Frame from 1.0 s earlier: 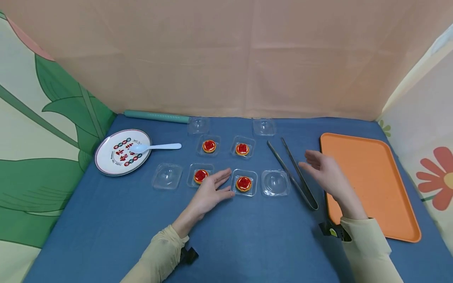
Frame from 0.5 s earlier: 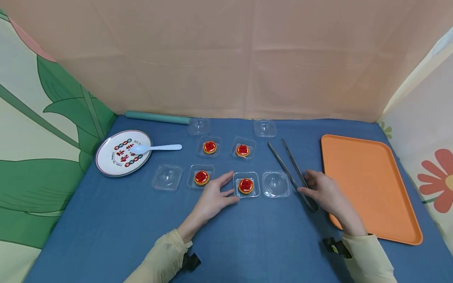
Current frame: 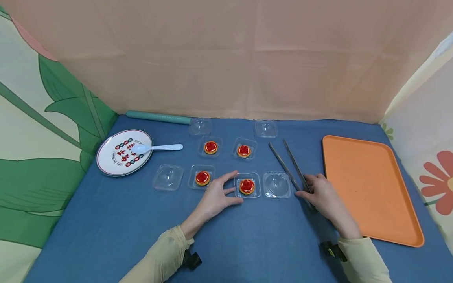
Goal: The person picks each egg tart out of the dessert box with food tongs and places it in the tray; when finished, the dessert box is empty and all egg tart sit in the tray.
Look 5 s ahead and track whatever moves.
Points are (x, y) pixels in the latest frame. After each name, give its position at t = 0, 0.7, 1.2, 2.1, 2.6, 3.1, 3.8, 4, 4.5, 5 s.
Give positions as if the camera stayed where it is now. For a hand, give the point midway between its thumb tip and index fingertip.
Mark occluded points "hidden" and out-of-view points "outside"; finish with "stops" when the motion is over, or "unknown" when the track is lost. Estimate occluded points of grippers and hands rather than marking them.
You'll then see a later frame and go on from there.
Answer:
metal food tongs: (297, 178) (297, 176) (298, 172) (305, 170) (302, 177) (291, 194) (286, 198) (285, 198) (282, 196) (282, 196)
right hand: (297, 184) (298, 184) (302, 183) (308, 180) (311, 188) (303, 203) (296, 206) (294, 205) stops

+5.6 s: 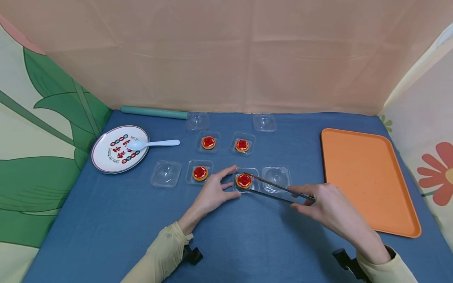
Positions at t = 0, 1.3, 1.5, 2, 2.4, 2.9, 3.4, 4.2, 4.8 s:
metal food tongs: (277, 190) (278, 191) (278, 191) (283, 191) (290, 189) (305, 186) (324, 185) (362, 189) (370, 192)
egg tart with red topping: (243, 181) (245, 180) (245, 180) (248, 179) (255, 175) (267, 168) (288, 163) (329, 164) (340, 168)
right hand: (286, 199) (285, 199) (286, 200) (291, 200) (298, 199) (312, 197) (331, 197) (368, 200) (379, 203)

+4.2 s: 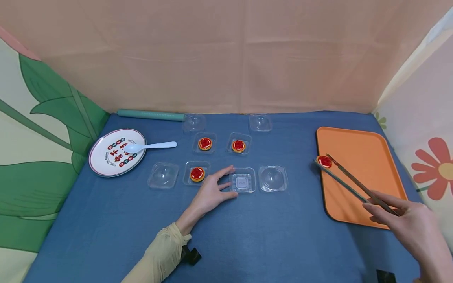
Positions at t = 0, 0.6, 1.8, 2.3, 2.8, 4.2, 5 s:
metal food tongs: (357, 186) (365, 189) (365, 189) (366, 182) (338, 177) (256, 180) (239, 181)
egg tart with red topping: (324, 162) (335, 166) stops
right hand: (363, 197) (374, 199) (374, 202) (372, 195) (344, 191) (266, 190) (246, 191)

